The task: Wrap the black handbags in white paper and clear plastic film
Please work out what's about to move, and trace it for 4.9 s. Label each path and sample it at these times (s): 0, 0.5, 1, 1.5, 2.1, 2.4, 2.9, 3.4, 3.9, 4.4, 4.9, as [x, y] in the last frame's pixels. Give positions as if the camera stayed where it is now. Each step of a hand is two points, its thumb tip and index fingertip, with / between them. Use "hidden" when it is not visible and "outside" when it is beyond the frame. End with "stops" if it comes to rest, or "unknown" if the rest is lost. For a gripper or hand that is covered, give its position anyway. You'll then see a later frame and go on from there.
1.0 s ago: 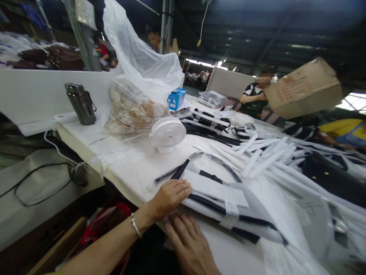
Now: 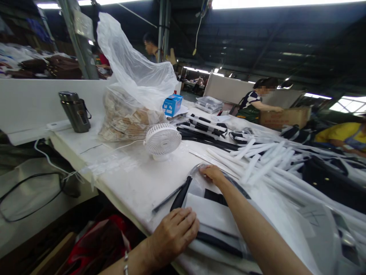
black handbag with white padding: [214, 218] [219, 221] [222, 221] [213, 215] [212, 215] [215, 217] [218, 222] [229, 226] stops
clear plastic film strip: [198, 183] [203, 175] [208, 173] [198, 173] [193, 184] [198, 183] [200, 196] [199, 236] [191, 254] [192, 257] [193, 259]
left hand: [193, 232]/[200, 224] [193, 233]/[199, 223] [193, 233]/[199, 224] [194, 232]/[200, 223] [193, 231]/[200, 222] [193, 232]/[200, 222] [194, 232]/[198, 225] [186, 226]/[194, 218] [182, 239]/[199, 229] [184, 240]/[199, 236] [186, 236]/[201, 232]
right hand: [198, 169]/[203, 171] [206, 164]/[211, 167] [215, 164]/[217, 166] [199, 177]/[200, 174] [198, 177]/[197, 176] [203, 175]/[198, 173] [202, 186]/[193, 179] [206, 245]/[189, 229] [196, 255]/[183, 248] outside outside

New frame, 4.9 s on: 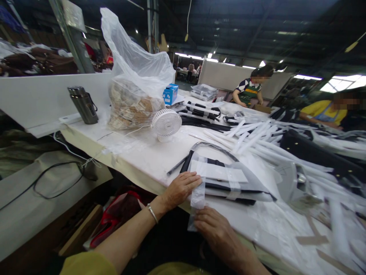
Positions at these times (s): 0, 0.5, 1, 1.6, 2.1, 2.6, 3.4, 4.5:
black handbag with white padding: [220, 177] [220, 173] [217, 170] [220, 173] [218, 174] [222, 176] [223, 173] [224, 175]
clear plastic film strip: [198, 197] [196, 196] [200, 189] [199, 199] [200, 204] [197, 193] [202, 173] [200, 167]
left hand: [192, 186]/[202, 182] [187, 188]/[198, 175] [191, 184]/[195, 171] [193, 186]/[202, 183] [193, 187]/[201, 184] [195, 187]/[202, 186] [197, 176]/[198, 182] [207, 186]/[207, 178]
right hand: [199, 233]/[193, 230] [201, 187]/[198, 180] [197, 177]/[194, 169] [213, 214]/[207, 212] [203, 211]/[197, 211] [198, 202]/[193, 205] [203, 170]/[204, 174] [204, 167]/[204, 166]

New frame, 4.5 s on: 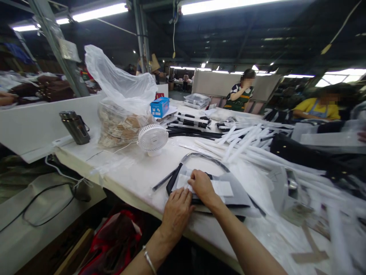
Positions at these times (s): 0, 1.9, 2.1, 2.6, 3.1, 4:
left hand: [191, 202]/[191, 193] [196, 209]/[192, 193] [196, 208]/[192, 193] [194, 207]/[192, 194] [194, 207]/[192, 193] [189, 189]/[189, 180]
right hand: [189, 181]/[189, 181] [263, 196]/[266, 203] [199, 190]/[204, 195] [186, 188]/[187, 186] [186, 183]/[187, 172] [220, 200]/[219, 184]

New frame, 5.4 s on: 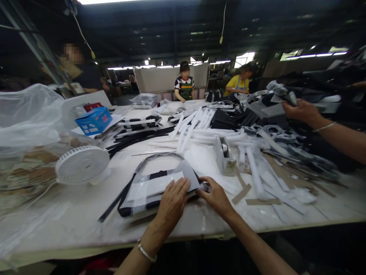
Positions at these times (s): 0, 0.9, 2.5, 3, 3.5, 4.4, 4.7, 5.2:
coiled black strap in plastic: hidden hidden hidden hidden [234, 180] [214, 201] [214, 201] [217, 200]
right hand: [199, 190]/[198, 179] [182, 199]/[183, 179] [249, 157]/[245, 158] [288, 150]/[294, 152] [234, 191]/[234, 186] [249, 194]/[245, 200] [240, 182]/[236, 184] [217, 194]/[212, 189]

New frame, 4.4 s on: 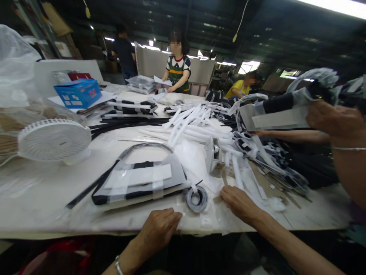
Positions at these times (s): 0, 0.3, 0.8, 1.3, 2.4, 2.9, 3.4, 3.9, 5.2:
black handbag with white padding: [141, 177] [141, 177] [141, 177] [148, 181] [143, 186] [144, 177] [144, 179] [147, 179] [144, 188]
coiled black strap in plastic: [196, 199] [196, 199] [199, 198] [171, 156] [134, 165] [135, 166] [134, 165] [136, 162] [134, 160]
left hand: [177, 219]/[180, 220] [178, 220]/[180, 221] [179, 229]/[179, 228] [115, 153]/[119, 149] [131, 159]/[131, 157] [132, 162]/[135, 155] [132, 161]/[134, 156] [132, 158]/[133, 156] [130, 157]/[131, 155]
right hand: [229, 196]/[225, 201] [225, 184]/[220, 186] [200, 192]/[196, 186] [173, 150]/[170, 144] [137, 158]/[135, 155] [141, 158]/[138, 154] [142, 158]/[137, 151] [140, 141]/[139, 148] [135, 155]/[135, 156]

